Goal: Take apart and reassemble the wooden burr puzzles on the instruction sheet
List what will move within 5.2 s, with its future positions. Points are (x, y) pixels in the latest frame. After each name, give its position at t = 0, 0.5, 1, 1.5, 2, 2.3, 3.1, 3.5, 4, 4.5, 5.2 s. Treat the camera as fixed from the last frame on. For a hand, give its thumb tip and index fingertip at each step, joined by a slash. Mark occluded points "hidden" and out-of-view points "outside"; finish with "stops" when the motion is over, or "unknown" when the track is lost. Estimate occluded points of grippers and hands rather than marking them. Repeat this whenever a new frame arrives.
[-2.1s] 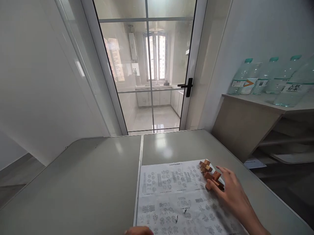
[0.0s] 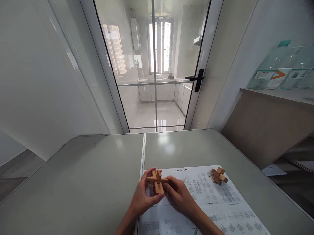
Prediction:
wooden cross puzzle of flat slats: (158, 181) (158, 182) (157, 182) (157, 183) (157, 183) (157, 184) (160, 185) (162, 185) (161, 188) stops
left hand: (163, 194)/(157, 170) (163, 195)/(160, 174) (162, 196)/(157, 171) (161, 197)/(156, 171) (161, 197)/(156, 171) (162, 198)/(157, 171) (164, 199)/(159, 172) (167, 199)/(160, 172) (167, 203)/(160, 173) (164, 205)/(158, 173) (161, 204)/(157, 174)
right hand: (164, 183)/(161, 188) (164, 185)/(163, 191) (166, 180)/(161, 184) (166, 179)/(163, 183) (164, 183)/(163, 188) (163, 187)/(164, 194) (167, 181)/(163, 183) (167, 181)/(165, 183) (167, 185)/(162, 189) stops

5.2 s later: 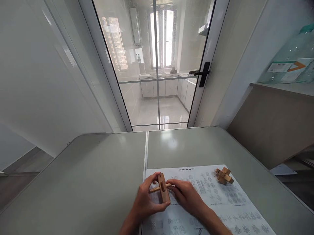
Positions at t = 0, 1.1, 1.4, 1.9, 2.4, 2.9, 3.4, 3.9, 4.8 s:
wooden cross puzzle of flat slats: (163, 187) (166, 176) (169, 172) (168, 173) (161, 185) (162, 187) (161, 187) hidden hidden
flat wooden slat with side notch: hidden (144, 172) (151, 177) (151, 178) (147, 172) (147, 172) (147, 172) (147, 172) hidden
flat wooden slat with long slot: hidden hidden hidden hidden hidden hidden hidden (160, 188) (151, 177)
flat wooden slat with side notch: hidden hidden hidden hidden hidden hidden hidden (166, 184) (168, 174)
left hand: (165, 204)/(160, 174) (151, 177)/(139, 164) (155, 184)/(147, 167) (155, 184)/(147, 168) (161, 192)/(157, 170) (161, 194)/(162, 175) (159, 197)/(160, 174) (160, 199)/(156, 174) (156, 184)/(145, 168)
right hand: (170, 187)/(164, 188) (173, 176)/(168, 177) (176, 173)/(171, 173) (175, 174)/(170, 175) (168, 185)/(166, 189) (167, 187)/(166, 192) (170, 183)/(170, 189) (173, 180)/(173, 187) (176, 174)/(174, 178)

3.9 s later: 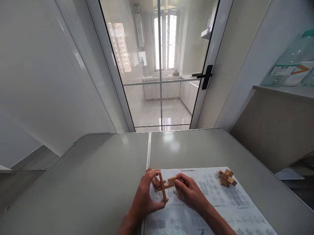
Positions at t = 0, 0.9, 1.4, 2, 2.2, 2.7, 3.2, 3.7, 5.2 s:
flat wooden slat with long slot: (162, 187) (155, 177) (155, 177) (155, 177) (155, 177) (154, 178) (155, 179) (159, 183) (153, 184)
flat wooden slat with side notch: (169, 183) (171, 174) (168, 175) (165, 176) (165, 177) (163, 179) (163, 180) (165, 181) (158, 180)
left hand: (162, 198)/(159, 173) (158, 183)/(148, 167) (158, 183)/(150, 168) (158, 184)/(152, 167) (158, 184)/(152, 168) (158, 184)/(152, 168) (158, 186)/(154, 168) (164, 190)/(166, 175) (160, 185)/(161, 172)
right hand: (175, 179)/(176, 186) (178, 174)/(177, 178) (175, 177)/(174, 181) (171, 183)/(169, 177) (171, 185)/(169, 178) (170, 188)/(168, 183) (171, 198)/(168, 196) (172, 187)/(173, 194) (212, 166)/(210, 171)

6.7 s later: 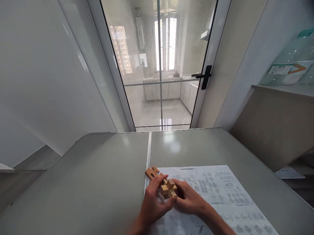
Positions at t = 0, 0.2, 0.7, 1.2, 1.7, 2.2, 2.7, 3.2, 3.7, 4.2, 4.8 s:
chunky wooden burr puzzle: (169, 189) (168, 187) (171, 188) (166, 183) (165, 183) (166, 184) (169, 187) (173, 193) (170, 188) (169, 187) (171, 188)
left hand: (173, 197)/(168, 178) (171, 197)/(165, 175) (171, 193)/(170, 177) (169, 189)/(164, 172) (170, 191)/(164, 173) (170, 193)/(165, 174) (173, 200)/(168, 176) (177, 211)/(174, 181) (175, 202)/(171, 177) (175, 200)/(169, 177) (169, 198)/(169, 174)
right hand: (171, 200)/(172, 195) (173, 184)/(173, 192) (173, 181)/(175, 188) (172, 182)/(171, 183) (171, 183)/(171, 188) (171, 184)/(170, 189) (174, 191)/(171, 197) (176, 203)/(172, 191) (171, 194)/(173, 191) (168, 189)/(170, 189) (171, 194)/(168, 194)

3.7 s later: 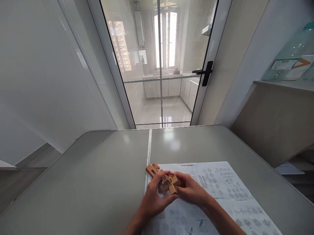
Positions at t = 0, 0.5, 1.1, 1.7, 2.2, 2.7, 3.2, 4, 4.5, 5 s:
chunky wooden burr puzzle: (170, 183) (169, 182) (172, 183) (169, 184) (169, 185) (165, 180) (164, 177) (167, 180) (160, 177) (160, 174)
left hand: (175, 197)/(171, 173) (175, 194)/(170, 173) (170, 193)/(169, 169) (170, 197)/(172, 177) (169, 191)/(172, 178) (160, 175)/(166, 175) (159, 173)/(164, 172) (163, 176)/(165, 176) (156, 172)/(163, 176) (156, 170)/(162, 174)
right hand: (171, 189)/(173, 186) (169, 185)/(170, 185) (171, 189)/(168, 189) (171, 195)/(169, 196) (176, 185)/(168, 192) (173, 179)/(168, 182) (172, 177)/(169, 180) (173, 178)/(174, 185) (177, 176)/(180, 186) (170, 181)/(177, 188)

